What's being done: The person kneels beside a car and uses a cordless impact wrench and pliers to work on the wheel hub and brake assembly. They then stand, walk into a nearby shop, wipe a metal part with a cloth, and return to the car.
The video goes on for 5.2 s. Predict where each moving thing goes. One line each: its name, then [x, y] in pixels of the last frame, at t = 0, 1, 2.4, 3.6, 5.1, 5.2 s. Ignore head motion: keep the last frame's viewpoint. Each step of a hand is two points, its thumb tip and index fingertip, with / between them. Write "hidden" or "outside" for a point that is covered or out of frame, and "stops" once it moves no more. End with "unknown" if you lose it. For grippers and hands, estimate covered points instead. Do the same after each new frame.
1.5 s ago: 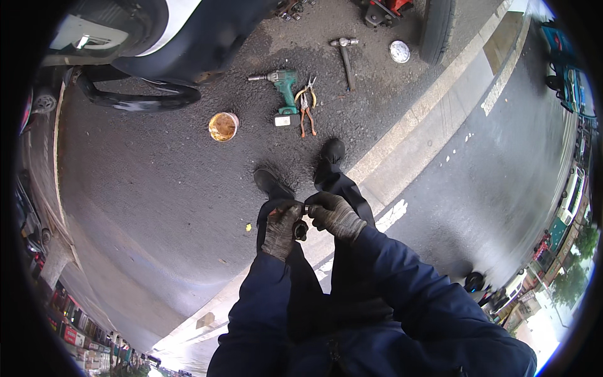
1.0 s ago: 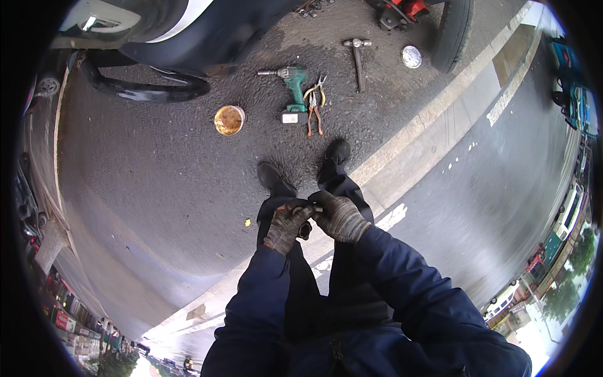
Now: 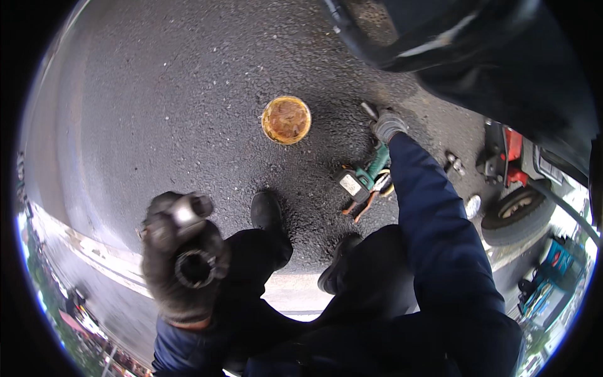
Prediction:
round white lid: [473, 205] [473, 205] [473, 205] [473, 205] [401, 147] [353, 134]
short silver socket: [191, 211] [162, 224] [177, 223] [164, 212] [156, 229] [146, 238]
large dark socket: [195, 268] [188, 280] [199, 282] [181, 273] [182, 287] [177, 296]
long narrow steel socket: [368, 109] [492, 120] [466, 137] [409, 126] stops
left hand: [151, 220]/[175, 198] [140, 254]/[161, 210] [153, 254]/[177, 210] [152, 237]/[166, 191] [136, 262]/[158, 220] [127, 271]/[148, 232]
right hand: [373, 122]/[380, 108] [487, 129]/[488, 130] [462, 145]/[468, 133] [419, 178]/[425, 173] [378, 152]/[376, 137] [333, 141]/[327, 125]

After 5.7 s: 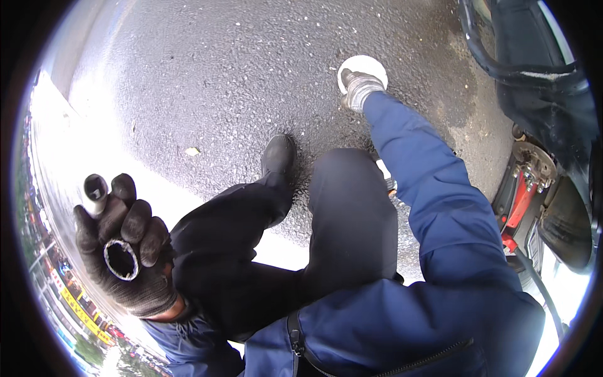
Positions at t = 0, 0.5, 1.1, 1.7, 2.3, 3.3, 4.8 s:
small plastic grease tub: hidden hidden [353, 81] [359, 81] [367, 184] hidden hidden
round white lid: [363, 74] [380, 84] [377, 79] [309, 37] hidden hidden hidden
short silver socket: [94, 192] [84, 166] [97, 152] [315, 34] [48, 142] hidden hidden
large dark socket: [121, 259] [103, 236] [116, 232] [290, 94] [56, 223] hidden hidden
left hand: [82, 212]/[97, 179] [76, 181]/[95, 146] [80, 164]/[104, 125] [278, 36]/[295, 48] [50, 156]/[52, 174] unknown
right hand: [349, 100]/[350, 81] [434, 164]/[438, 165] [365, 88]/[372, 89] [379, 95]/[380, 99] [437, 190]/[437, 194] unknown

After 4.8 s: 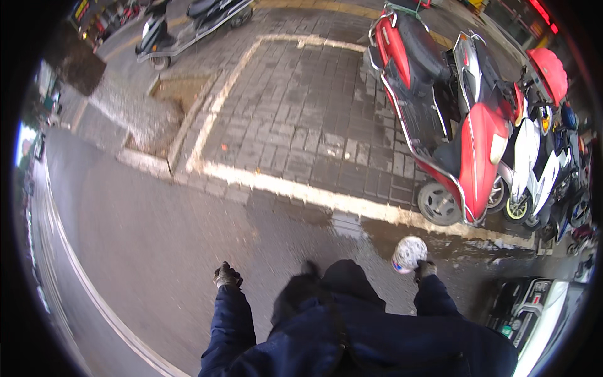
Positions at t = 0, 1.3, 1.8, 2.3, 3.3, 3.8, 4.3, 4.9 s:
small plastic grease tub: [408, 256] [361, 65] [356, 5] [360, 14] [407, 11] [441, 3] [445, 11] [466, 10]
round white lid: [411, 253] [363, 63] [357, 4] [362, 14] [408, 12] [443, 3] [446, 12] [467, 10]
left hand: [225, 264]/[226, 267] [248, 30]/[248, 30] [286, 4]/[283, 5] outside outside outside outside outside
right hand: [419, 260]/[418, 264] [367, 63]/[367, 67] [358, 5]/[360, 9] [362, 13]/[360, 15] [410, 11]/[409, 12] [442, 2]/[442, 3] [447, 11]/[446, 11] [467, 10]/[467, 10]

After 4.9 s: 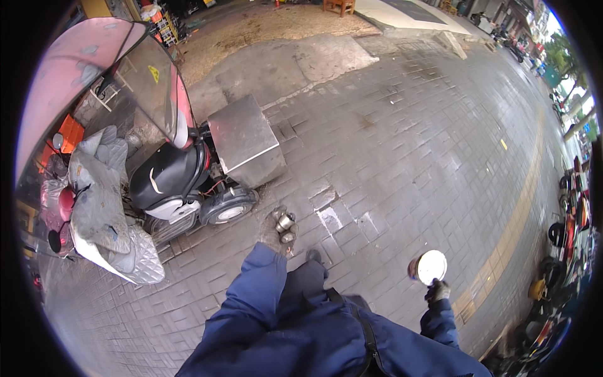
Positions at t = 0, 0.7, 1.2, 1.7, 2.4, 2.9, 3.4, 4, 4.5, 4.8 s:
small plastic grease tub: [426, 268] [393, 104] [356, 61] [299, 17] [284, 0] outside outside outside stops
round white lid: [432, 267] [393, 101] [357, 58] [298, 16] outside outside outside outside stops
short silver socket: [285, 221] [260, 67] [248, 27] [225, 8] outside hidden hidden hidden hidden hidden
large dark socket: [287, 237] [265, 73] hidden hidden hidden hidden hidden hidden hidden hidden
left hand: [277, 212]/[284, 210] [252, 64]/[258, 63] [243, 24]/[245, 26] [221, 7]/[223, 8] outside outside outside outside outside outside
right hand: [436, 279]/[434, 282] [402, 108]/[403, 110] [360, 64]/[365, 67] [305, 18]/[305, 18] [288, 0]/[288, 1] outside outside outside outside/[274, 0] outside

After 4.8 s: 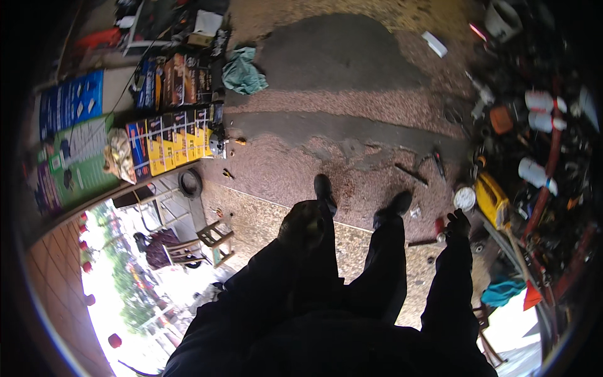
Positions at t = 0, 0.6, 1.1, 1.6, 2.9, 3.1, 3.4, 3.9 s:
large dark socket: hidden hidden [237, 82] hidden [126, 76] [121, 68] [121, 64] [117, 61]
green cloth rag: [243, 73] [243, 73] [243, 73] [240, 72] [156, 62] [173, 62] [165, 54] [141, 66]
left hand: [310, 208]/[317, 209] [197, 145]/[202, 145] [166, 130]/[172, 129] [192, 116]/[197, 114] [128, 72]/[125, 72] [123, 64]/[120, 65] [117, 64]/[120, 61] [117, 59]/[118, 57]
right hand: [458, 211]/[454, 209] [351, 135]/[351, 130] [226, 73]/[234, 73] [226, 79]/[227, 68] [131, 74]/[135, 70] [146, 64]/[149, 62] [138, 43]/[142, 43] [115, 60]/[119, 57]

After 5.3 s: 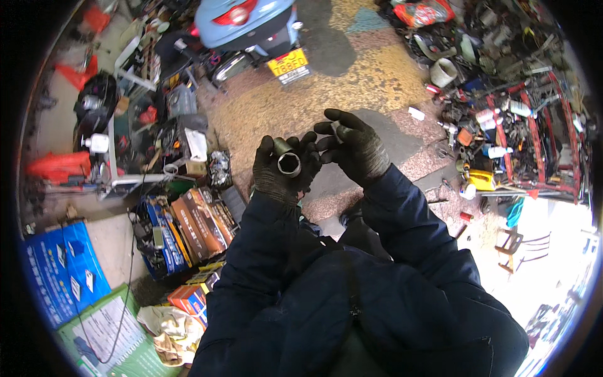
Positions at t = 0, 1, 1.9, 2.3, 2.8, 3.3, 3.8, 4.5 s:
short silver socket: [282, 147] [497, 119] [508, 114] [519, 110] hidden hidden hidden hidden
large dark socket: [289, 164] [498, 130] hidden hidden hidden hidden hidden hidden
left hand: [265, 137]/[295, 139] [498, 109]/[499, 122] [504, 97]/[506, 106] [517, 102]/[519, 111] [539, 113]/[533, 116] [516, 104]/[509, 108] [514, 116]/[510, 119] [512, 216]/[509, 217]
right hand: [344, 126]/[328, 114] [510, 162]/[509, 162] [532, 104]/[531, 105] [538, 118]/[537, 116] [536, 122]/[537, 121] [540, 110]/[541, 111] [486, 215]/[484, 215] [418, 290]/[414, 288]

